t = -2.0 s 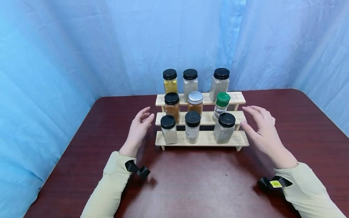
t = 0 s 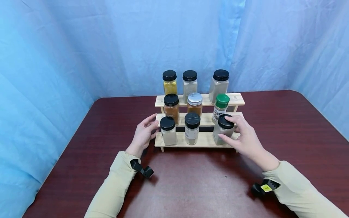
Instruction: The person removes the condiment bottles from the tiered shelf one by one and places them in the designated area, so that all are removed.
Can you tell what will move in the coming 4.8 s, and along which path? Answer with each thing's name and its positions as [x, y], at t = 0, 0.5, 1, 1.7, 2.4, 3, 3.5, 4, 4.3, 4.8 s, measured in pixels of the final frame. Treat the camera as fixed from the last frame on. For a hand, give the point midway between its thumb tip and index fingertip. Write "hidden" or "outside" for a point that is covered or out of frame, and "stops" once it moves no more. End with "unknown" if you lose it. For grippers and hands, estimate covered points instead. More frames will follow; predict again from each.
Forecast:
square jar of gray powder with black lid: [224, 130] [223, 130] [241, 126] [266, 121] [261, 110] [253, 106] stops
right hand: [225, 127] [225, 128] [246, 124] [275, 115] [266, 107] [256, 102] [254, 101] [252, 100] [252, 100] [260, 94]

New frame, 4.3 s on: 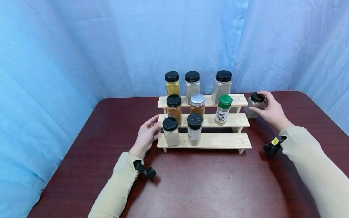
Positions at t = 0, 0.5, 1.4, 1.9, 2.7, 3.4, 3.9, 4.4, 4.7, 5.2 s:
right hand: [256, 100] [264, 95] [273, 98] [257, 108] [213, 125] [196, 128] stops

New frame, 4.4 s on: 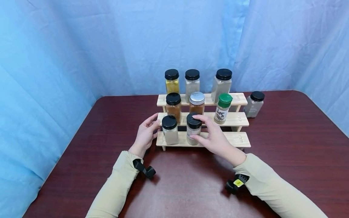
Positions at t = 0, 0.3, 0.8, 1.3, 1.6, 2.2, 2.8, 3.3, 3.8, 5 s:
round white-labeled spice bottle with black cap: [194, 129] [194, 129] [196, 131] [206, 131] [215, 132] [235, 134] [260, 132] [269, 128] [274, 121] [274, 106]
right hand: [195, 126] [195, 126] [196, 128] [207, 130] [214, 131] [236, 131] [264, 128] [273, 124] [279, 117] [278, 100]

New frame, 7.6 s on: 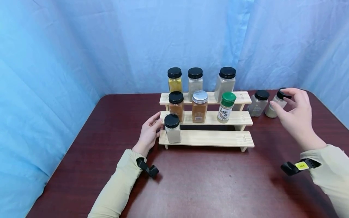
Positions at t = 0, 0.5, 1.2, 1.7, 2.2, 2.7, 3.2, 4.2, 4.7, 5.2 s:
right hand: [276, 96] [262, 102] [236, 113] [216, 119] [193, 125] [181, 129] [177, 128] [175, 130] stops

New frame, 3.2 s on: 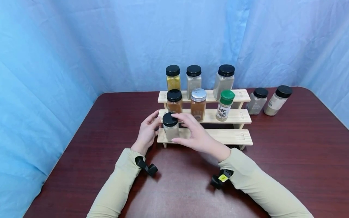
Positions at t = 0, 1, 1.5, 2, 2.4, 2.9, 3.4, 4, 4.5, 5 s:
square jar of off-white powder with black lid: [171, 127] [171, 129] [172, 130] [172, 130] [178, 129] [192, 131] [205, 132] [221, 131] [233, 130] [244, 129]
right hand: [175, 127] [174, 129] [174, 130] [175, 130] [180, 130] [196, 131] [207, 132] [224, 130] [236, 129] [250, 129]

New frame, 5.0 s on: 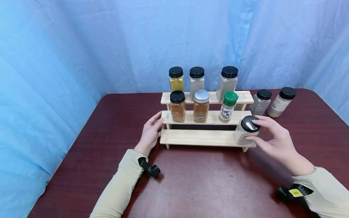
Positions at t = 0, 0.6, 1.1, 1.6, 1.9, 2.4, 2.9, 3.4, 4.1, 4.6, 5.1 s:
square jar of off-white powder with black lid: [247, 130] [270, 126] [288, 124] [295, 121] [297, 118] [299, 116] [298, 110] [299, 105] stops
right hand: [253, 130] [276, 124] [293, 121] [301, 118] [304, 116] [307, 111] [308, 106] [308, 102] [310, 99] [311, 98] [323, 91]

